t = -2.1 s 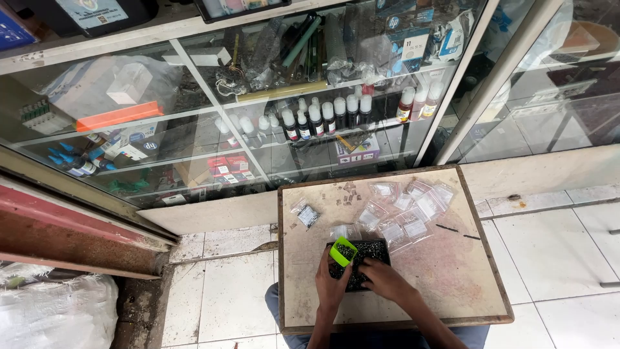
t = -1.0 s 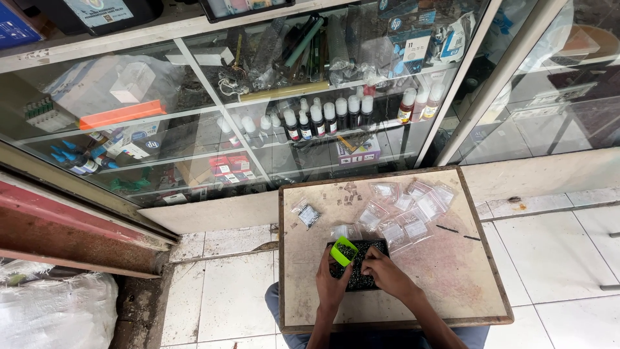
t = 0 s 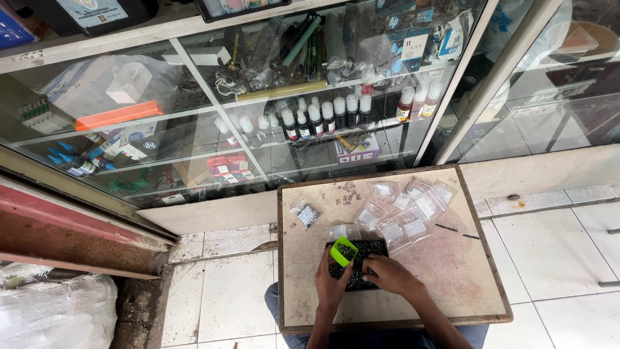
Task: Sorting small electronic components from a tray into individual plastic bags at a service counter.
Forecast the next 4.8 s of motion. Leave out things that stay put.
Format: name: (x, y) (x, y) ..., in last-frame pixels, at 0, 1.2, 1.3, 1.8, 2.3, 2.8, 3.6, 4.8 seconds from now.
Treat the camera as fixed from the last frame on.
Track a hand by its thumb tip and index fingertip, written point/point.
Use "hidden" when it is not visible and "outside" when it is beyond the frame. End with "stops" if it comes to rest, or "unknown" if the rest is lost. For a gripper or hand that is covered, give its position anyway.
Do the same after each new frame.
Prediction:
right hand: (362, 278)/(366, 274) (365, 264)/(359, 265) (366, 261)/(361, 257) (357, 262)/(348, 254) (364, 279)/(361, 273) (357, 279)/(354, 274) (359, 278)/(354, 273) (363, 265)/(359, 261)

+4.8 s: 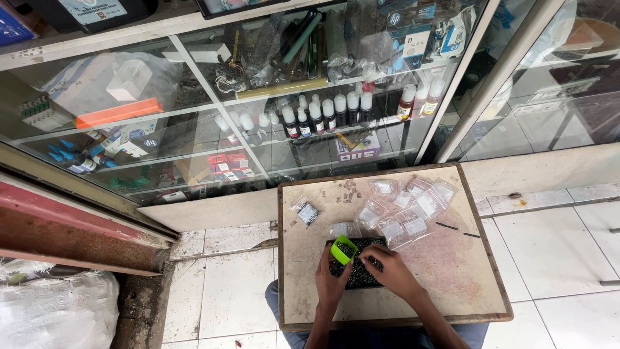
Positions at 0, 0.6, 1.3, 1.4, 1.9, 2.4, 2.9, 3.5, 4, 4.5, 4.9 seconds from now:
right hand: (364, 264)/(360, 260) (352, 272)/(359, 271) (361, 278)/(360, 279) (362, 279)/(359, 273) (374, 277)/(359, 274) (368, 254)/(365, 249) (358, 275)/(360, 272) (360, 279)/(358, 276) (362, 265)/(357, 260) (378, 253)/(379, 246) (354, 266)/(352, 253)

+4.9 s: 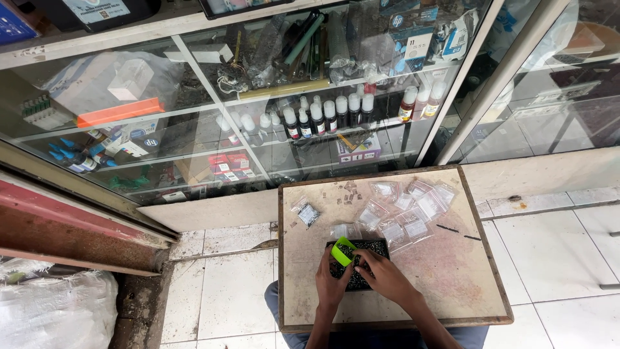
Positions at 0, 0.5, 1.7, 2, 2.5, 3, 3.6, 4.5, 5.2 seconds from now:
right hand: (355, 268)/(353, 254) (361, 280)/(359, 277) (373, 253)/(372, 249) (357, 267)/(357, 261) (358, 272)/(362, 273) (398, 223)/(396, 218) (397, 212)/(393, 207) (365, 256)/(366, 256) (368, 278)/(362, 282)

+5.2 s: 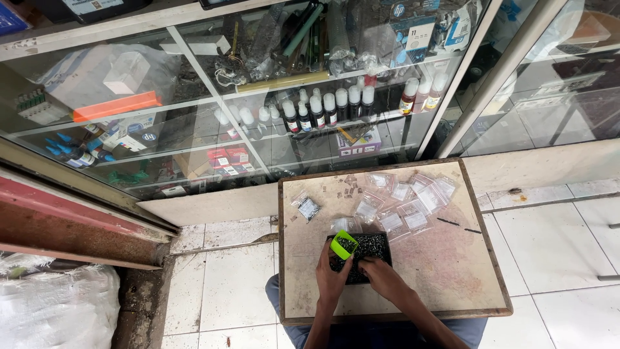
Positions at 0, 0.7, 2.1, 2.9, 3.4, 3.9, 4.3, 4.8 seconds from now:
right hand: (369, 272)/(362, 275) (364, 264)/(364, 265) (361, 272)/(360, 273) (367, 268)/(364, 271) (371, 253)/(365, 249) (360, 270)/(362, 266) (365, 274)/(364, 273) (368, 272)/(363, 273)

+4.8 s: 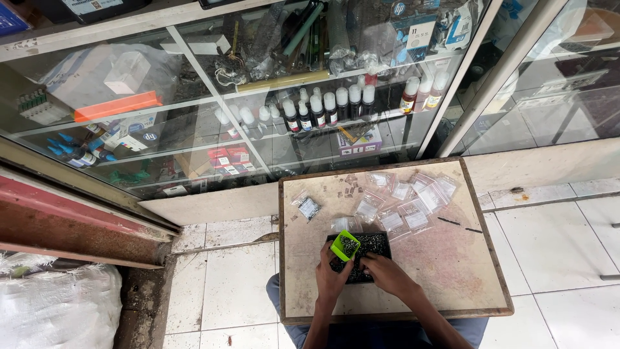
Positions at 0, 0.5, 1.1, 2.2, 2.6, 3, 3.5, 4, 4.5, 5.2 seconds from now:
right hand: (368, 271)/(363, 272) (375, 253)/(375, 248) (359, 257)/(362, 255) (372, 250)/(369, 244) (372, 247)/(373, 241) (358, 261)/(361, 259) (362, 272)/(363, 271) (364, 258)/(359, 253) (401, 251)/(403, 248) (358, 259)/(361, 255)

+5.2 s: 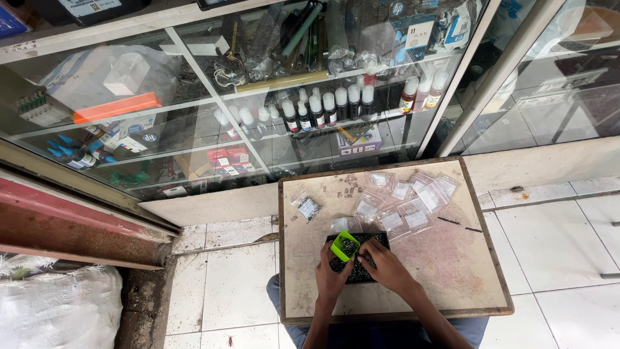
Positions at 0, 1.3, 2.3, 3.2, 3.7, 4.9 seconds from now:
right hand: (359, 259)/(361, 256) (399, 249)/(402, 244) (361, 271)/(362, 274) (361, 272)/(357, 269) (357, 273)/(355, 267) (359, 260)/(362, 258)

